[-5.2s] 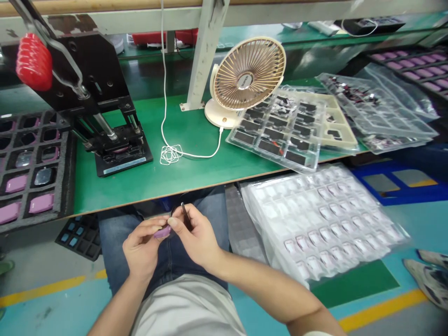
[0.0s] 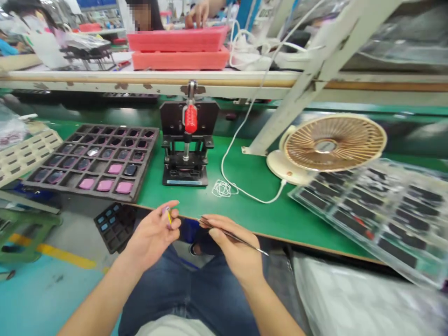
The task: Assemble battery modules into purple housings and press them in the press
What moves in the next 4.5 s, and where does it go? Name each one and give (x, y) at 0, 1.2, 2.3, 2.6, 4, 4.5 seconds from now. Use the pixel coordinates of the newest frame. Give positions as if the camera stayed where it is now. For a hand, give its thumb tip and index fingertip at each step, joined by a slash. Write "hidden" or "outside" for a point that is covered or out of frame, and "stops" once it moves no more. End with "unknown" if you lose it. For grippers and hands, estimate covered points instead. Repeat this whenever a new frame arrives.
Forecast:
black tweezers: (238, 239) (223, 274) (220, 270) (220, 274) (266, 198) (270, 209)
purple housing with battery: (168, 217) (182, 237) (183, 239) (182, 239) (188, 240) (215, 244)
left hand: (170, 215)/(176, 204) (191, 237)/(193, 225) (187, 238)/(191, 225) (187, 238)/(191, 225) (190, 231)/(195, 227) (223, 232)/(219, 214)
right hand: (211, 229)/(208, 223) (196, 250)/(192, 244) (192, 250)/(189, 244) (194, 251)/(188, 245) (240, 185)/(238, 188) (247, 199)/(243, 200)

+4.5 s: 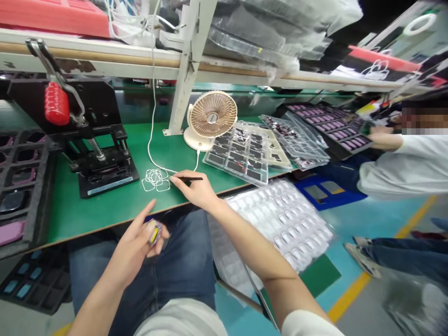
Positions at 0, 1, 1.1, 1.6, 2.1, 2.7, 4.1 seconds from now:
black tweezers: (189, 178) (254, 134) (253, 133) (245, 133) (256, 125) (160, 258) (145, 258)
purple housing with battery: (155, 233) hidden hidden hidden (146, 254) (135, 229) (128, 235)
right hand: (172, 177)/(170, 180) (251, 138)/(250, 139) (249, 136)/(250, 138) (241, 138)/(246, 135) (251, 125)/(256, 131) (150, 241)/(146, 243) (144, 242)/(138, 245)

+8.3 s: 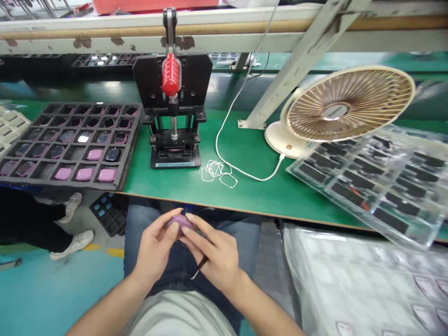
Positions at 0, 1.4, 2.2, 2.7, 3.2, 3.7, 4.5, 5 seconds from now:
black tweezers: (200, 266) (230, 160) (175, 165) (190, 164) (185, 192) (66, 153) (109, 145) (175, 132)
purple housing with battery: (181, 224) (171, 185) (155, 159) (166, 150) hidden hidden (176, 145) hidden
purple housing with back cover: hidden hidden (170, 145) (185, 151) (169, 173) (73, 157) (77, 154) (77, 154)
purple back cover: (182, 221) (171, 184) (155, 158) (166, 150) hidden hidden (176, 144) hidden
red press lever handle: (171, 75) (171, 75) (171, 75) (171, 75) (171, 75) (171, 75) outside (168, 61)
left hand: (176, 226)/(177, 210) (166, 189)/(176, 183) (155, 163)/(158, 157) (160, 156)/(168, 149) (179, 160)/(182, 147) (181, 165)/(179, 146) (179, 161)/(178, 146) (166, 182)/(167, 170)
right hand: (188, 238)/(183, 226) (194, 152)/(195, 166) (176, 152)/(172, 148) (186, 157)/(181, 145) (163, 182)/(153, 166) (65, 155)/(74, 153) outside (159, 85)/(142, 52)

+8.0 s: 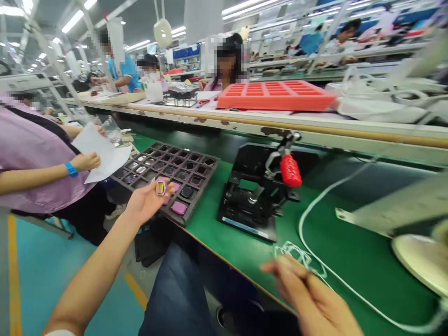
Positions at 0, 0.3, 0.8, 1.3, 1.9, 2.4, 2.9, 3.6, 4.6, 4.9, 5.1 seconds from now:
black tweezers: hidden (271, 256) (257, 287) (250, 303) (257, 311) (261, 310) (349, 294) (398, 308) (368, 295) outside (325, 289)
purple housing with battery: (162, 188) (202, 237) (209, 250) (207, 251) (213, 255) (214, 255) (216, 260) (246, 295) (303, 297) (299, 289) (296, 284)
pile of white liner rings: (298, 257) (298, 257) (298, 257) (298, 257) (298, 257) (298, 257) (298, 257) (298, 257) (299, 275) (303, 278) (297, 272)
left hand: (162, 179)/(171, 183) (209, 233)/(212, 228) (215, 246)/(218, 240) (215, 247)/(216, 240) (213, 246)/(222, 244) (217, 252)/(225, 247) (222, 256)/(225, 250) (255, 295)/(254, 288) (294, 300)/(320, 307) (295, 295)/(316, 301) (294, 288)/(309, 290)
right hand: (276, 268)/(260, 268) (260, 236)/(234, 241) (224, 263)/(221, 256) (221, 274)/(217, 258) (224, 276)/(223, 267) (230, 276)/(231, 267) (320, 268)/(316, 262) (360, 276)/(350, 282) (327, 268)/(324, 295) (414, 285)/(377, 292) (309, 286)/(304, 261)

